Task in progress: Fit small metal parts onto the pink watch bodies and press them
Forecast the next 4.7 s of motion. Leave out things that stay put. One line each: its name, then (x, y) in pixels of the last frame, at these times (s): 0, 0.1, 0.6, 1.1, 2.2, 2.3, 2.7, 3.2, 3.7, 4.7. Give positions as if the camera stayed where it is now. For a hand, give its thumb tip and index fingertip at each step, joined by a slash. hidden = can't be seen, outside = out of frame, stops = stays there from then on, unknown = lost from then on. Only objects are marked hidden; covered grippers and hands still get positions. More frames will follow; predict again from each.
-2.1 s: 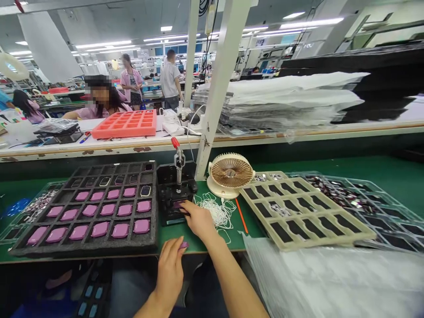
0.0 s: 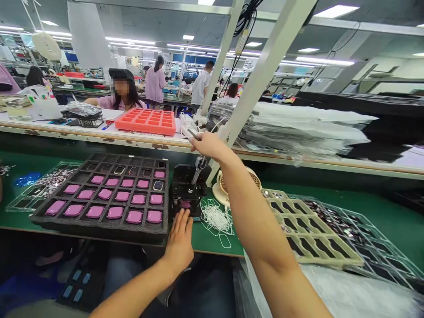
pink watch body: (146, 172) (146, 172) (148, 169) (150, 165) (184, 243) (183, 244) (181, 244) (184, 244) (188, 244) (194, 270)
black tweezers: (195, 136) (203, 135) (233, 218) (231, 241) (225, 261) (218, 266) (214, 267) (213, 273) (235, 257) hidden
red-handled press lever: (197, 143) (206, 152) (208, 182) stops
left hand: (183, 238)/(195, 218) (184, 260)/(204, 242) (149, 173)/(148, 171) (159, 167)/(154, 167) (197, 237)/(192, 234) (195, 238)/(190, 234) (192, 240)/(189, 234) (196, 240)/(190, 231) (190, 237)/(192, 228) (198, 261)/(198, 257)
right hand: (193, 137)/(197, 142) (197, 139)/(196, 138) (223, 202)/(217, 193) (224, 229)/(212, 236) (206, 252)/(204, 242) (199, 255)/(199, 246) (194, 255)/(195, 246) (195, 258)/(193, 250) (219, 240)/(219, 233) (289, 229)/(294, 235)

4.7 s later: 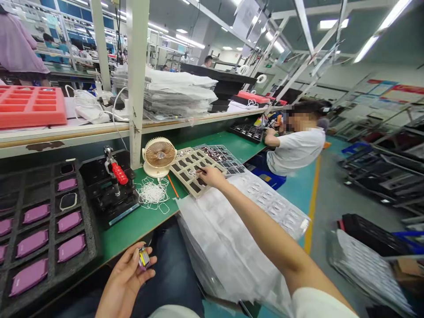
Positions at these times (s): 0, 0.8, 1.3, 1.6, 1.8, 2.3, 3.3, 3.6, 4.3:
pink watch body: (143, 257) (147, 240) (133, 252) (131, 252) (136, 253) (148, 256) (173, 260) (155, 266) (112, 279)
black tweezers: hidden (190, 213) (156, 247) (156, 249) (158, 252) (177, 259) (197, 248) (184, 255) (146, 276)
small silver metal part: (200, 171) (174, 220) (139, 254) (139, 256) (148, 257) (164, 259) (184, 247) hidden hidden
left hand: (141, 251)/(143, 244) (141, 237)/(144, 231) (131, 254)/(126, 249) (132, 260)/(123, 250) (136, 263)/(128, 254) (144, 252)/(141, 239) (179, 269)/(178, 248) unknown
right hand: (196, 174)/(199, 175) (177, 213)/(180, 224) (144, 250)/(147, 269) (143, 251)/(145, 269) (144, 252)/(147, 266) (172, 252)/(177, 261) (192, 249)/(187, 245) unknown

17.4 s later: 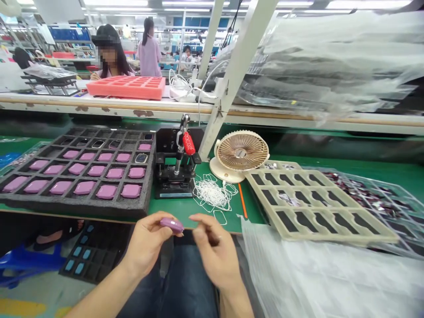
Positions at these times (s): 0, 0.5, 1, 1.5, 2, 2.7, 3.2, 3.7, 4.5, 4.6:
pink watch body: hidden hidden hidden hidden hidden (170, 179) (173, 178) (196, 194) (157, 169) (133, 150)
pink watch body: (172, 224) (175, 234) (168, 237) (166, 236) (181, 209) (173, 214) (172, 198) (173, 178) hidden hidden
black tweezers: (225, 244) (195, 246) (188, 242) (190, 243) (221, 162) (202, 171) (206, 189) (211, 206) (172, 177) (175, 164)
red-handled press lever: (188, 143) (188, 143) (188, 143) (188, 143) (187, 142) (181, 98) stops
left hand: (175, 226)/(175, 220) (171, 235)/(176, 227) (163, 234)/(172, 233) (161, 232)/(170, 229) (181, 210)/(185, 210) (171, 213)/(179, 209) (165, 207)/(175, 196) (170, 186)/(181, 177) unknown
right hand: (192, 225)/(189, 217) (179, 219)/(184, 236) (173, 220)/(177, 242) (168, 233)/(163, 235) (195, 153)/(206, 129) (189, 159)/(186, 159) (174, 180)/(172, 176) (195, 198)/(195, 190) (149, 172)/(152, 164) (130, 154)/(132, 149)

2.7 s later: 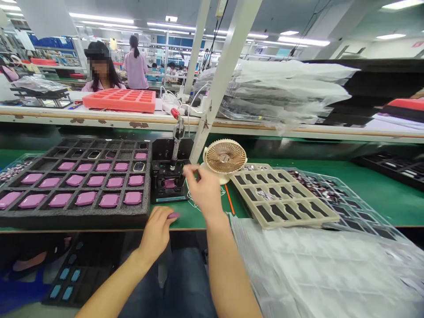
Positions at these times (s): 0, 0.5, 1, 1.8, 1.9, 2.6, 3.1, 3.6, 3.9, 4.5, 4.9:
pink watch body: (170, 184) (170, 183) (193, 196) (157, 175) (132, 159) (125, 154) stops
pink watch body: (173, 216) (171, 202) (170, 183) hidden hidden (165, 181) hidden hidden hidden hidden hidden
pink watch body: (109, 155) (109, 155) (109, 155) (109, 155) (109, 155) (109, 155) (109, 155) (110, 150) (107, 149) (95, 138) (140, 229)
black tweezers: (197, 175) (201, 190) (206, 205) (172, 181) (174, 170) (190, 92) (186, 166) (196, 201) (191, 211) (195, 213) (200, 232)
red-handled press lever: (175, 113) (175, 113) (175, 113) (175, 113) (175, 113) (175, 113) (179, 146) (183, 151) stops
left hand: (171, 215)/(178, 211) (165, 211)/(173, 199) (167, 190)/(177, 182) unknown
right hand: (186, 165)/(182, 165) (171, 185)/(168, 181) (192, 199)/(191, 192) (152, 178)/(153, 171) (131, 162)/(133, 158) (178, 91)/(185, 108) (180, 149)/(175, 144) (217, 184)/(193, 192) (205, 193)/(184, 203) (203, 200)/(186, 207) (187, 221)/(176, 232)

